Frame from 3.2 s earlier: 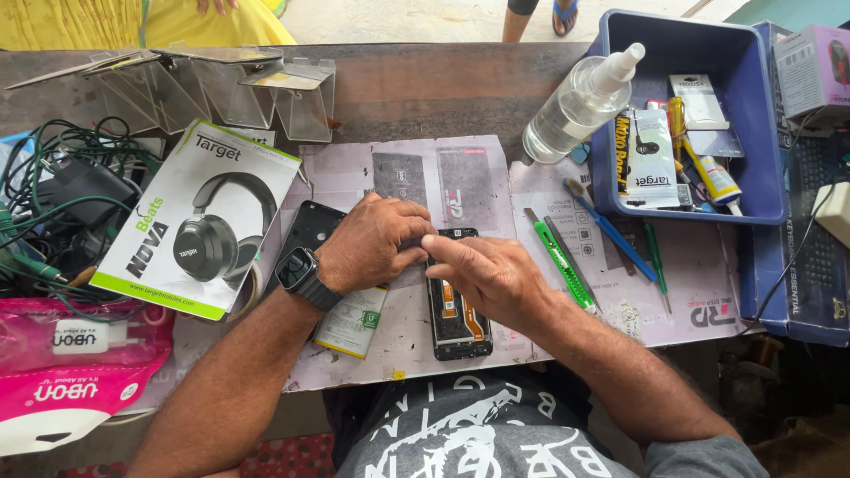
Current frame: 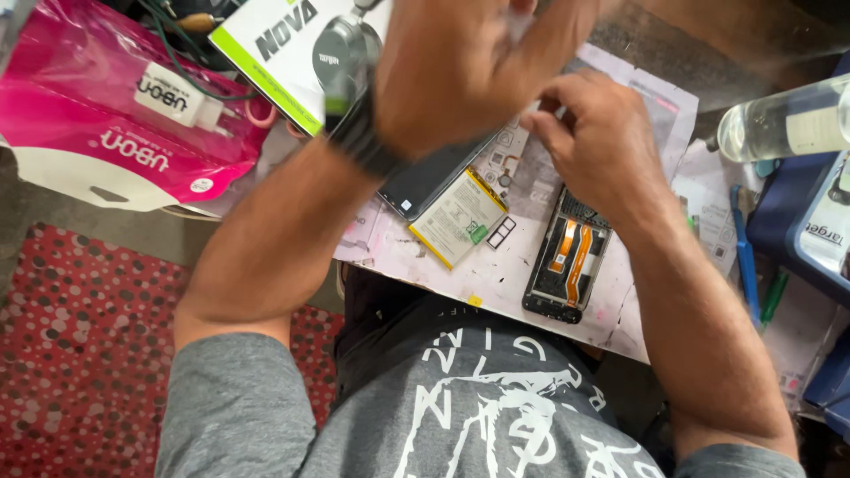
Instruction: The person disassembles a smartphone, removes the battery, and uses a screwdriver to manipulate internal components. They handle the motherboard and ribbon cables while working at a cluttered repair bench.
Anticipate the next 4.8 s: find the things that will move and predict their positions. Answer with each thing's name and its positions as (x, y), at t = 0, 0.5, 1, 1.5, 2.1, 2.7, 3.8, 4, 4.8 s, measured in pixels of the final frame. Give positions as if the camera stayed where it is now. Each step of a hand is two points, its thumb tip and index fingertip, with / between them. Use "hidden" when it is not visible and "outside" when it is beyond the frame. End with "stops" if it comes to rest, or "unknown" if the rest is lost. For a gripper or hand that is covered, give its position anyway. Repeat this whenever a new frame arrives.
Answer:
black phone back cover: (432, 175) (457, 127) (511, 90) (488, 73) (456, 104) stops
opened phone with orange ribbon cables: (568, 252) (568, 252) (568, 252) (568, 252) (568, 253) (558, 269) stops
small black SIM tray: (501, 232) (501, 232) (501, 232) (501, 232) (501, 232) (501, 232) (501, 232) (501, 232) (525, 220)
right hand: (524, 123)/(533, 105) (538, 81)/(537, 68) (589, 61)/(585, 48) (577, 141)/(586, 118) (593, 197)/(598, 174) (534, 163)/(526, 131) (606, 189)/(627, 157) (601, 213)/(613, 187) (519, 239)/(528, 209)

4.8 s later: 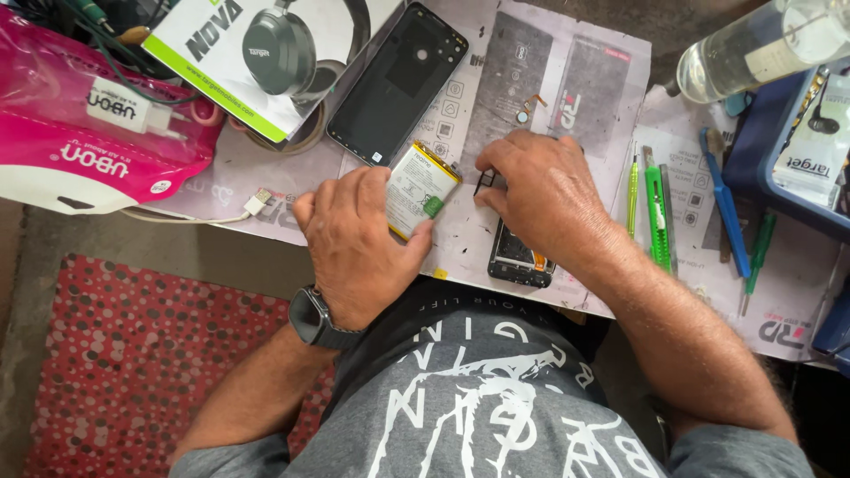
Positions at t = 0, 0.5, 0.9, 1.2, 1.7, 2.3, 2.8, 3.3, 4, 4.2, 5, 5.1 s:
white and yellow phone battery: (420, 190) (420, 190) (418, 188) (404, 187) (388, 133) (359, 135) stops
opened phone with orange ribbon cables: (525, 239) (525, 239) (525, 239) (525, 239) (525, 239) (525, 239) (539, 208) (537, 207) (535, 214) stops
round fingerprint sensor with flex cable: (527, 110) (527, 110) (527, 110) (527, 110) (527, 110) (527, 110) (527, 110) (527, 110) (531, 109) (530, 112) (610, 141) (612, 136)
left hand: (427, 226)/(386, 171) (421, 226)/(379, 179) (416, 230)/(385, 183) (387, 200)/(377, 195) (366, 140)/(355, 125) (489, 258)/(489, 209) (505, 281)/(512, 238) (508, 281)/(515, 237) (536, 58)/(546, 27) (524, 70)/(534, 45) (596, 155)/(612, 114) (597, 150)/(607, 122)
right hand: (483, 201)/(488, 170) (483, 193)/(482, 155) (484, 192)/(483, 157) (482, 194)/(480, 160) (487, 185)/(485, 168) (597, 174)/(612, 142) (572, 177)/(584, 142) (588, 153)/(594, 121) (545, 103)/(536, 81) (551, 103)/(537, 77) (624, 155)/(645, 111) (625, 155)/(645, 113)

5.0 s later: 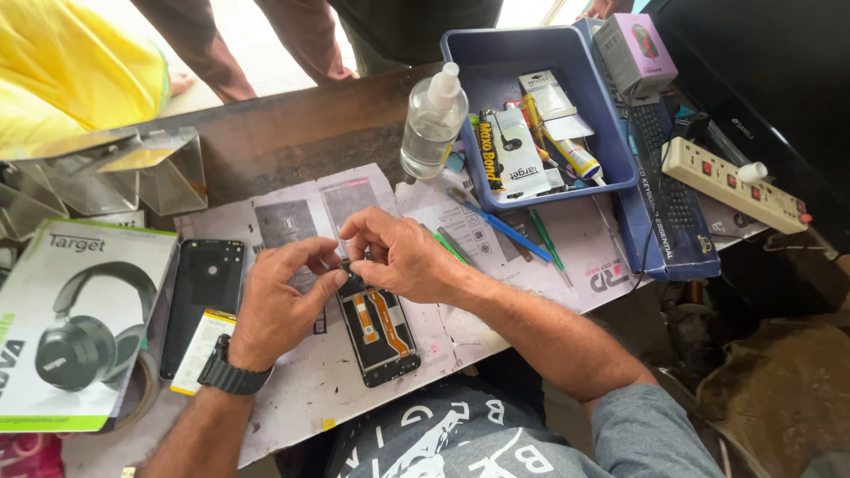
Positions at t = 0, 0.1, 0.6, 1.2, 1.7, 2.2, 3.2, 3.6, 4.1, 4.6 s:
round fingerprint sensor with flex cable: (345, 264) (347, 259) (350, 258) (350, 264) (350, 258) (351, 264) (350, 275) (351, 273) (356, 275) (360, 277)
left hand: (341, 279)/(332, 250) (343, 274)/(336, 254) (344, 268)/(342, 257) (347, 272)/(345, 261) (344, 272)/(343, 260) (337, 271)/(340, 261) (336, 273)/(337, 273) (339, 272)/(341, 271) (349, 276)/(347, 272) (344, 295)/(328, 263)
right hand: (356, 269)/(346, 238) (359, 268)/(351, 237) (365, 266)/(358, 237) (360, 270)/(357, 256) (363, 258)/(365, 240) (374, 226)/(379, 213) (394, 281)/(383, 262) (394, 281)/(385, 263) (385, 285)/(375, 266) (380, 278)/(374, 260)

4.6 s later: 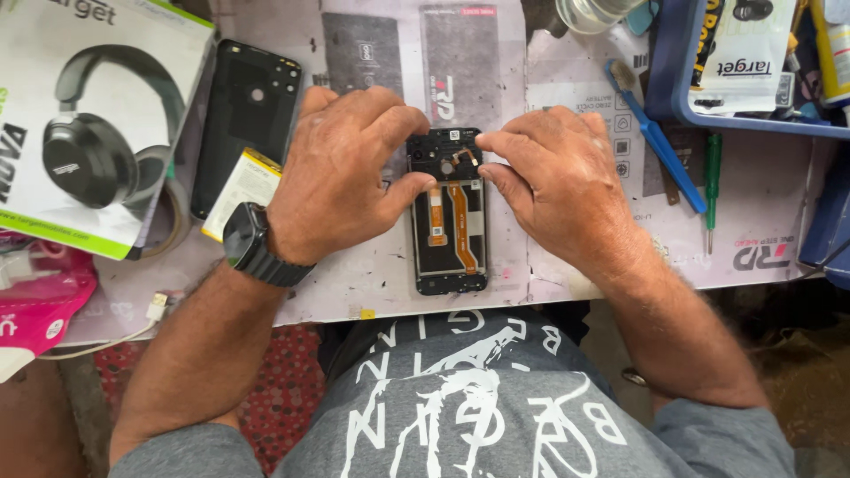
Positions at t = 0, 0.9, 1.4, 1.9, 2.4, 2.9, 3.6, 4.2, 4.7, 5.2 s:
opened phone with orange ribbon cables: (448, 211) (448, 211) (448, 211) (448, 211) (456, 207) (454, 215) (441, 212) (437, 231) stops
round fingerprint sensor with flex cable: (456, 161) (453, 174) (445, 174) hidden hidden hidden hidden hidden hidden hidden
left hand: (430, 183)/(421, 132) (403, 177)/(406, 124) (405, 169)/(408, 124) (422, 267)/(424, 112) (441, 305)/(400, 238) (438, 160)/(412, 87) (429, 151)/(439, 131) (426, 150)/(442, 144) (425, 148)/(443, 141) (394, 161)/(439, 142)
right hand: (483, 170)/(483, 141) (467, 184)/(482, 170) (461, 172)/(478, 168) (468, 166)/(472, 119) (453, 191)/(467, 127) (470, 143)/(466, 131) (475, 137)/(466, 125) (477, 137)/(456, 131) stops

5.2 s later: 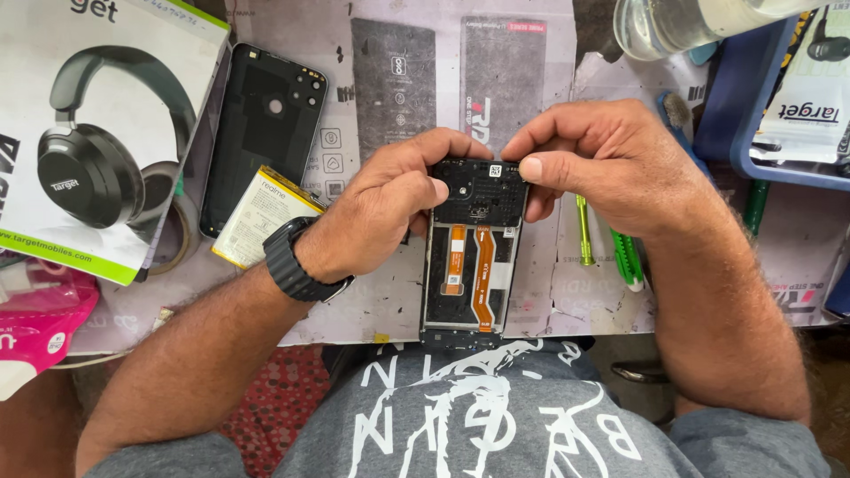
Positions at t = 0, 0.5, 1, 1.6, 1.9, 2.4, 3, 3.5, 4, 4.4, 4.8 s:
opened phone with orange ribbon cables: (471, 255) (477, 260) (480, 260) (478, 262) (477, 262) (482, 260) (480, 260) (476, 263) stops
left hand: (436, 188)/(487, 164) (422, 201)/(494, 157) (423, 201)/(492, 158) (422, 202)/(493, 159) (422, 202)/(493, 162) (427, 202)/(494, 161) (434, 202)/(490, 162) (467, 207)/(493, 166) (466, 211)/(498, 176) stops
right hand: (529, 164)/(509, 155) (534, 166)/(514, 157) (539, 168)/(517, 158) (538, 171)/(518, 161) (540, 171)/(518, 161) (538, 171)/(518, 164) (538, 173)/(517, 166) (533, 177)/(515, 168) stops

